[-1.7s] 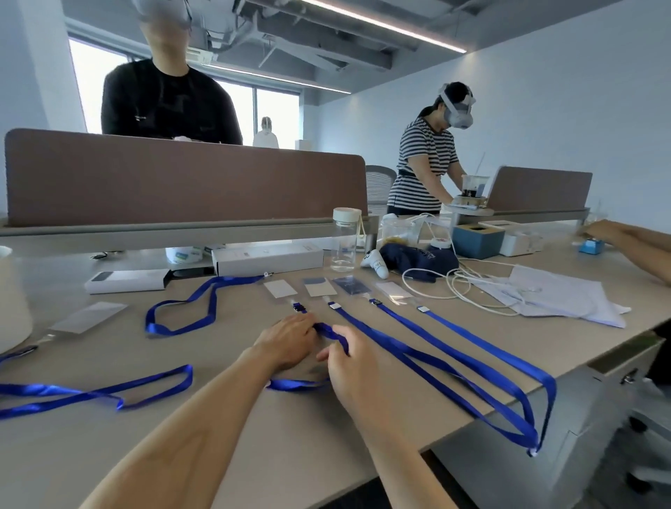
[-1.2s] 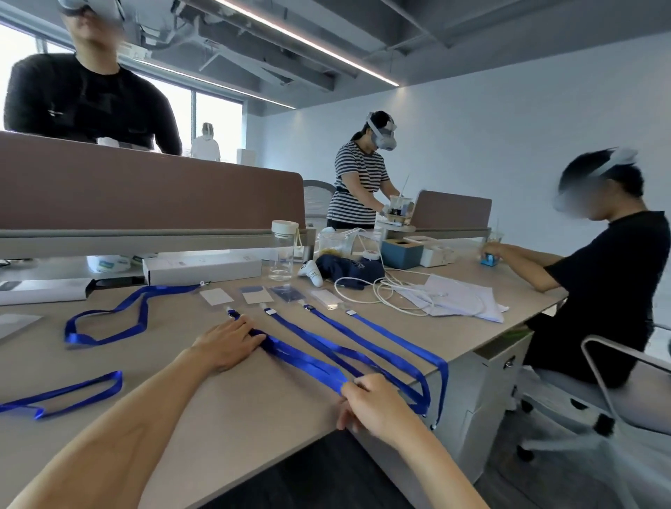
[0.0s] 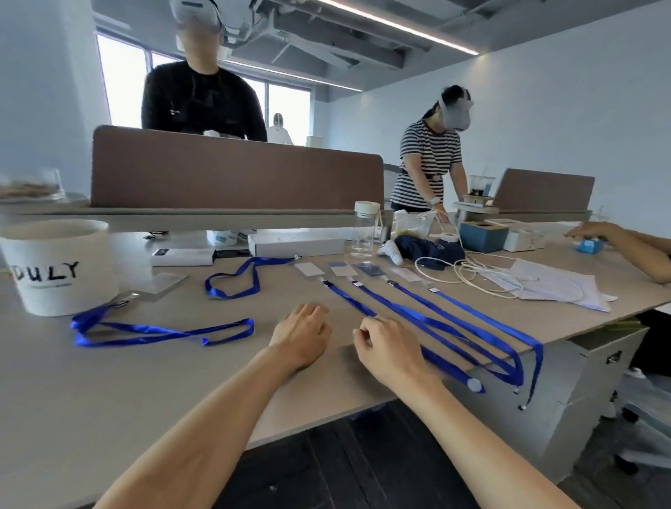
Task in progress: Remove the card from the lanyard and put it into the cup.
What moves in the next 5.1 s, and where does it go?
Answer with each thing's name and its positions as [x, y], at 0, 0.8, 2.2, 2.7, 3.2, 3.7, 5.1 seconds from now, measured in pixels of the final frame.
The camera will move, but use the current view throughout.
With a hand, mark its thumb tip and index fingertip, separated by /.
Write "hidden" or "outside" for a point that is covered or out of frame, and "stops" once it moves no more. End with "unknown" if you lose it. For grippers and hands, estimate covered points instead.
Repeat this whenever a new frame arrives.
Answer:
blue lanyard with metal clip: [163, 333] [149, 335] [215, 349] [213, 347] [207, 345] [203, 343] [217, 337]
white card in clear sleeve: [159, 283] [159, 283] [144, 306] [124, 313] [144, 302] [137, 303] [156, 283]
left hand: [326, 319]/[328, 304] [128, 299]/[131, 302] [170, 318]/[184, 309] [177, 320]/[173, 321] [180, 308]/[166, 308] [172, 308]/[156, 306] [164, 312]/[148, 321]
right hand: [355, 325]/[362, 337] [197, 316]/[199, 319] [188, 321]/[190, 306] [191, 323]/[185, 317] [185, 311]/[181, 309] [170, 306]/[173, 309] [172, 314]/[183, 306]

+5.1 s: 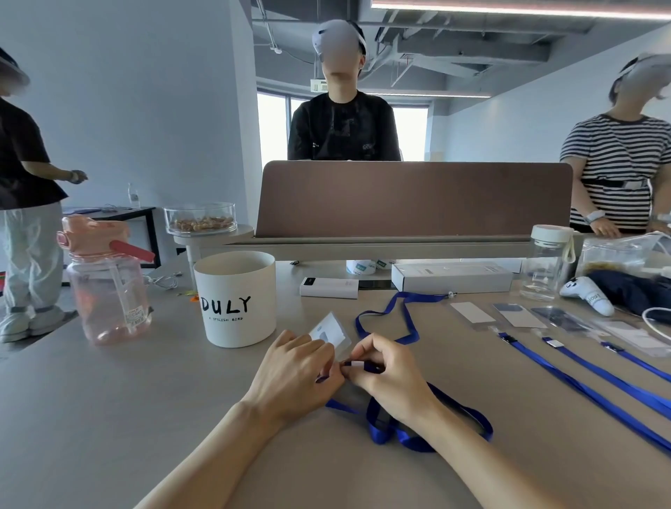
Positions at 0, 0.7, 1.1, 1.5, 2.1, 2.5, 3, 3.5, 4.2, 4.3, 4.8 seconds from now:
blue lanyard with metal clip: [404, 420] [400, 419] [400, 415] [407, 419] [396, 410] [374, 408] [335, 329] [319, 374] [257, 271] [234, 256] hidden
white card in clear sleeve: [330, 334] [333, 338] [336, 341] [332, 342] [312, 354] [281, 358] stops
left hand: [331, 364]/[317, 374] [321, 356]/[314, 367] [329, 351]/[333, 333] [338, 356]/[340, 325] [312, 360]/[318, 345] [356, 360]/[355, 331] [271, 326]/[288, 320] [304, 307]/[342, 306] [201, 247]/[217, 251] [182, 229]/[199, 232] [225, 239]/[232, 242]
right hand: [342, 369]/[352, 361] [347, 361]/[346, 356] [357, 356]/[363, 358] [363, 360]/[357, 365] [359, 345]/[367, 339] [366, 332]/[372, 329] [425, 323]/[417, 311] [319, 389]/[322, 378] [305, 273]/[302, 263] [281, 251]/[272, 241] [304, 241]/[292, 240]

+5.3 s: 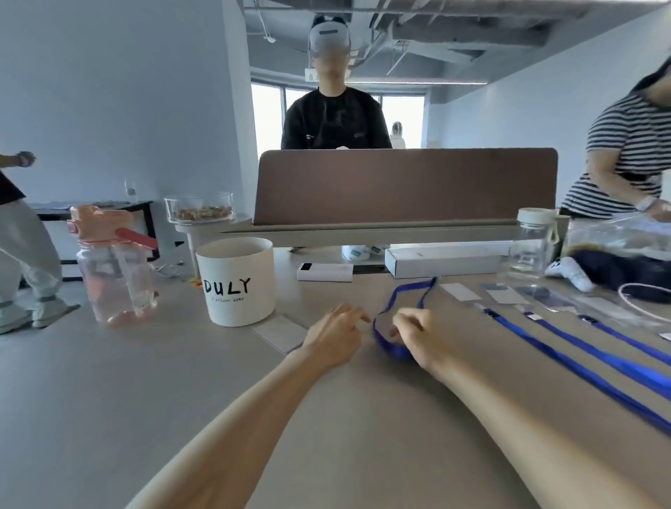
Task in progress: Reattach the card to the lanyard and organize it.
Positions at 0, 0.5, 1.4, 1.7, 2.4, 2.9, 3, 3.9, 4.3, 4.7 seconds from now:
white card in clear sleeve: [283, 334] [283, 334] [283, 334] [283, 334] [301, 346] [299, 340] [303, 339] [301, 349] stops
blue lanyard with black buckle: [401, 318] [436, 342] [460, 367] [447, 374] [389, 378] [406, 380] [407, 379] [435, 371] stops
left hand: [349, 327]/[368, 318] [369, 330]/[379, 320] [379, 326]/[363, 336] [337, 333]/[326, 339] [318, 326]/[304, 321] [312, 331]/[305, 336] [291, 333]/[308, 328] [320, 360]/[309, 326] [324, 359]/[311, 319] [326, 353]/[319, 323]
right hand: [392, 320]/[395, 340] [421, 332]/[404, 328] [410, 316]/[404, 318] [374, 334]/[361, 314] [329, 307]/[346, 339] [320, 343]/[326, 353] [323, 348]/[329, 355] [334, 351]/[337, 354] [342, 347]/[333, 347] [339, 344]/[337, 348]

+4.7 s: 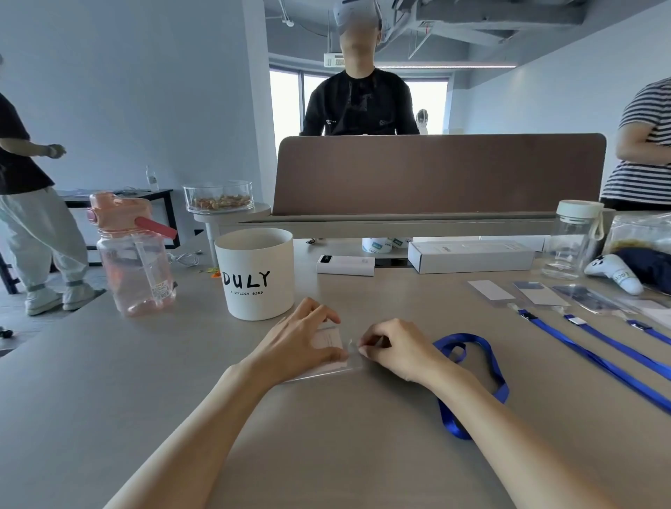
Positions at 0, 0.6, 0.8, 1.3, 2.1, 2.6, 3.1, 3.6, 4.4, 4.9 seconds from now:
white card in clear sleeve: [323, 352] [327, 352] [328, 353] [335, 354] [334, 354] [336, 353] [337, 352] [330, 346] [432, 305] [463, 291]
blue lanyard with black buckle: [469, 378] [470, 379] [470, 379] [471, 378] [475, 380] [474, 380] [472, 379] [476, 381] [543, 389] [549, 387]
left hand: [348, 353]/[340, 322] [334, 344]/[344, 341] [335, 345]/[350, 341] [329, 342]/[365, 339] [317, 342]/[359, 341] [319, 342]/[356, 344] [318, 344]/[356, 344] [328, 345]/[348, 329] [425, 339]/[431, 320] [450, 311]/[452, 299]
right hand: [361, 344]/[359, 348] [357, 342]/[364, 345] [359, 343]/[367, 346] [379, 341]/[364, 342] [373, 343]/[362, 350] [370, 343]/[363, 350] [379, 347]/[362, 353] [370, 351]/[367, 348] [472, 311]/[484, 322] [478, 309]/[484, 311]

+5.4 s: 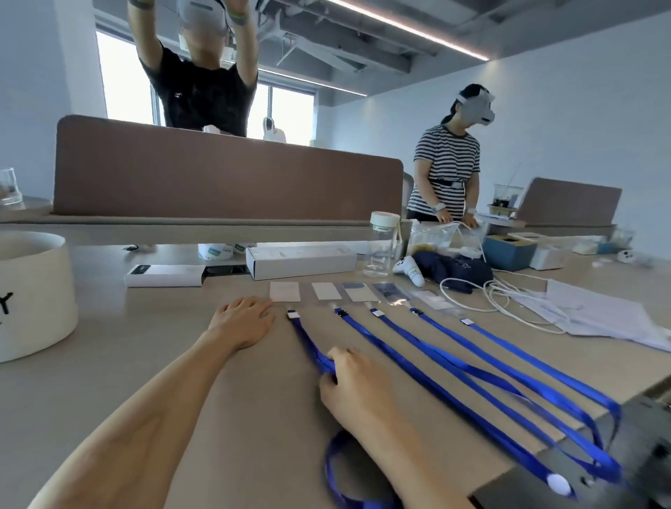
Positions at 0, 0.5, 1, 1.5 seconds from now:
blue lanyard with black buckle: [330, 383] [355, 405] [385, 397] [386, 413]
left hand: [270, 311]/[269, 297] [311, 346]/[324, 338] [317, 349]/[322, 348] [333, 355]/[328, 343]
right hand: [324, 367]/[325, 359] [371, 398]/[358, 392] [466, 427]/[442, 403] [499, 466]/[471, 445]

